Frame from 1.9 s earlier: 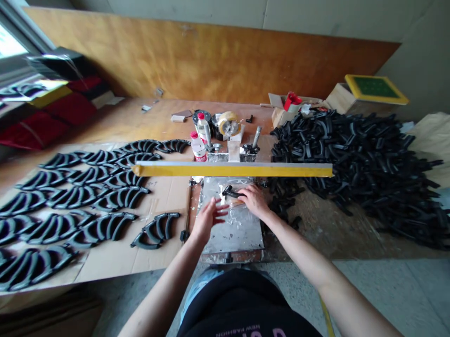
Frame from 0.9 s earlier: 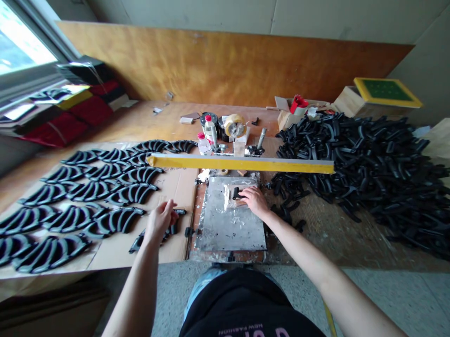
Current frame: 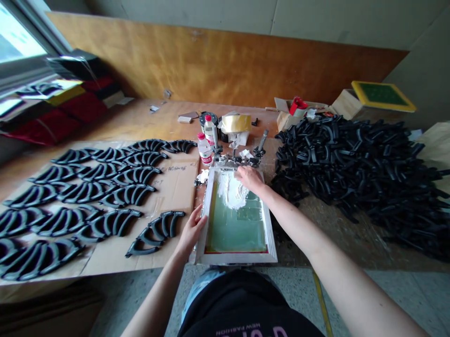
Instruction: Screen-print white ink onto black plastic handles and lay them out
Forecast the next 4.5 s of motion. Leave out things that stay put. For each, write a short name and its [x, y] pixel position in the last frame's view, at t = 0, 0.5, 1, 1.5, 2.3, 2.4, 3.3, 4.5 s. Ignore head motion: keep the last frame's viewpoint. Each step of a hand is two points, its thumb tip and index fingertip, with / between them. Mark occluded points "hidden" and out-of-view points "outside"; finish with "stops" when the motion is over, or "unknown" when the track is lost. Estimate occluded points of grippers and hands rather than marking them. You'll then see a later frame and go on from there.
screen-printing frame with yellow edge: [236, 215] [236, 214] [237, 214] [258, 163] stops
small wooden squeegee: [240, 174] [237, 191] [242, 162] [243, 152] stops
bunch of nested black handles: [161, 229] [161, 229] [161, 229] [161, 229] [151, 232] [152, 231] [140, 225] [139, 217]
black plastic handle: [140, 251] [140, 251] [140, 251] [140, 251] [140, 251] [140, 251] [124, 242] [121, 233]
black plastic handle: hidden hidden hidden [237, 197] [41, 287] [43, 280] outside [30, 232]
left hand: [209, 216]/[205, 207] [208, 216]/[206, 210] [197, 205]/[201, 201] [193, 172]/[202, 171] [131, 262]/[144, 269] [135, 258]/[144, 268] [142, 244]/[142, 239] [140, 239]/[145, 236]
right hand: [238, 178]/[237, 173] [243, 195]/[238, 198] [246, 163]/[244, 150] [248, 197]/[246, 193] [165, 233]/[170, 225] [164, 231]/[170, 224] [164, 224]/[169, 221] [147, 238]/[151, 228]

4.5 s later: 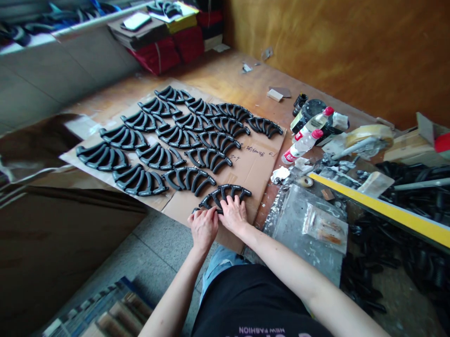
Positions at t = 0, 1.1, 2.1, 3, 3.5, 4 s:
screen-printing frame with yellow edge: [383, 213] [383, 213] [383, 213] [382, 223] [313, 243] [319, 247]
small wooden squeegee: [375, 184] [375, 184] [375, 184] [375, 184] [357, 203] [352, 238]
bunch of nested black handles: [227, 196] [262, 139] [275, 148] stops
black plastic handle: [208, 202] [249, 138] hidden hidden [278, 154] [278, 154]
black plastic handle: [204, 212] hidden [348, 273] stops
right hand: [219, 213]/[222, 204] [248, 149]/[254, 141] unknown

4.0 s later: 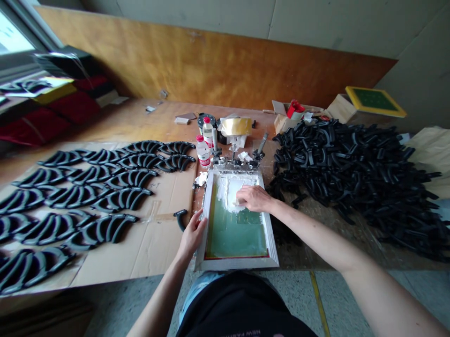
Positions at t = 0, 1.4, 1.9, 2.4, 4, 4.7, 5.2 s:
screen-printing frame with yellow edge: [236, 218] [236, 175] [236, 175] [241, 210] [245, 176] stops
small wooden squeegee: [240, 198] [242, 157] stops
black plastic handle: hidden hidden hidden hidden [240, 200] [157, 238] [169, 232]
black plastic handle: hidden hidden hidden hidden hidden [300, 200] [253, 198]
right hand: [240, 203]/[240, 205] [264, 209]/[256, 208] [264, 205]/[262, 199] [263, 192]/[259, 193] [256, 190]/[256, 184] [305, 201]/[299, 196] [255, 202]/[251, 197]

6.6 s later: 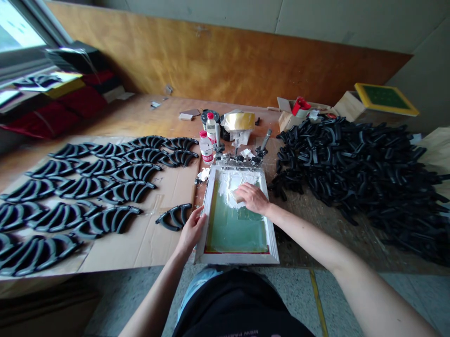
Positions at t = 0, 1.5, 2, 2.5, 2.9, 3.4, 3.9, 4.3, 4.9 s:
screen-printing frame with yellow edge: [236, 214] [248, 169] [248, 169] [241, 213] [238, 214] [237, 212] [237, 214] [239, 214] [279, 163]
small wooden squeegee: [238, 196] [248, 154] [248, 154] [248, 154] [239, 178] [238, 183] [241, 199] [239, 152] [239, 152]
black plastic handle: hidden [276, 187] [244, 196] hidden hidden hidden hidden hidden [222, 213]
right hand: [244, 196]/[238, 197] [278, 190]/[280, 183] [247, 199]/[243, 195] [279, 178]/[276, 174] [241, 180]/[240, 179] [242, 187]/[238, 188] [244, 201]/[238, 203] [253, 158]/[251, 146] [234, 217]/[233, 215]

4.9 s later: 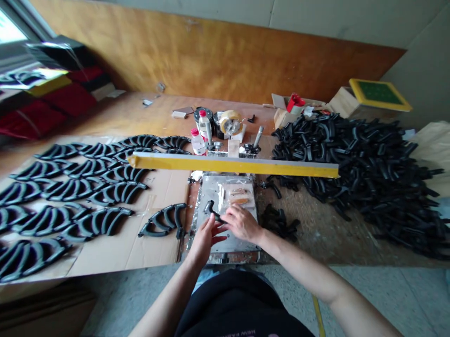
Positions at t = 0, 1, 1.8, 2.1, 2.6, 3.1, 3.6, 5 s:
black plastic handle: [179, 215] [179, 215] [179, 215] [179, 215] [173, 208] [169, 208] [169, 189] hidden
black plastic handle: [169, 218] [169, 218] [169, 218] [169, 218] [164, 213] [160, 212] [161, 190] hidden
black plastic handle: [160, 224] [160, 224] [160, 224] [160, 224] [152, 220] [147, 217] [149, 194] hidden
black plastic handle: [151, 232] [151, 232] [151, 232] [151, 232] [144, 228] [139, 226] [142, 200] hidden
black plastic handle: [214, 213] [172, 209] [136, 247] [136, 247] [131, 239] [123, 238] [127, 207] hidden
left hand: [213, 214]/[218, 218] [175, 217]/[183, 212] [140, 247]/[146, 250] [142, 246]/[145, 254] [146, 236]/[151, 246] [146, 236]/[151, 246] [144, 224]/[151, 226] [165, 217]/[163, 220]

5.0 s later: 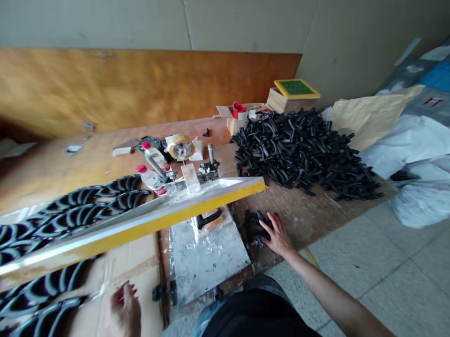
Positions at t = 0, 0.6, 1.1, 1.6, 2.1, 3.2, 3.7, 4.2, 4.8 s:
screen-printing frame with yellow edge: [155, 220] [174, 199] [208, 243] [207, 242] [205, 244] [171, 207] [171, 207] [193, 246] [205, 242]
small wooden squeegee: [191, 177] [191, 177] [191, 177] [200, 226] [190, 209] [184, 181] [184, 181] [184, 181] [192, 230]
black plastic handle: [208, 219] [205, 218] hidden hidden hidden [129, 290] [133, 300] stops
left hand: [131, 283]/[130, 287] [104, 219]/[127, 215] [165, 264]/[167, 251] [171, 262]/[168, 250] [167, 263]/[164, 250] [144, 280]/[144, 295] [108, 243]/[127, 237] [125, 255]/[149, 243] [170, 259]/[169, 249]
right hand: [263, 236]/[262, 220] [206, 234]/[198, 220] [217, 188]/[213, 175] [205, 225]/[205, 227] [195, 216]/[191, 212] [243, 205]/[236, 206] [219, 211]/[214, 209] [231, 194]/[228, 195] [207, 221]/[203, 224]

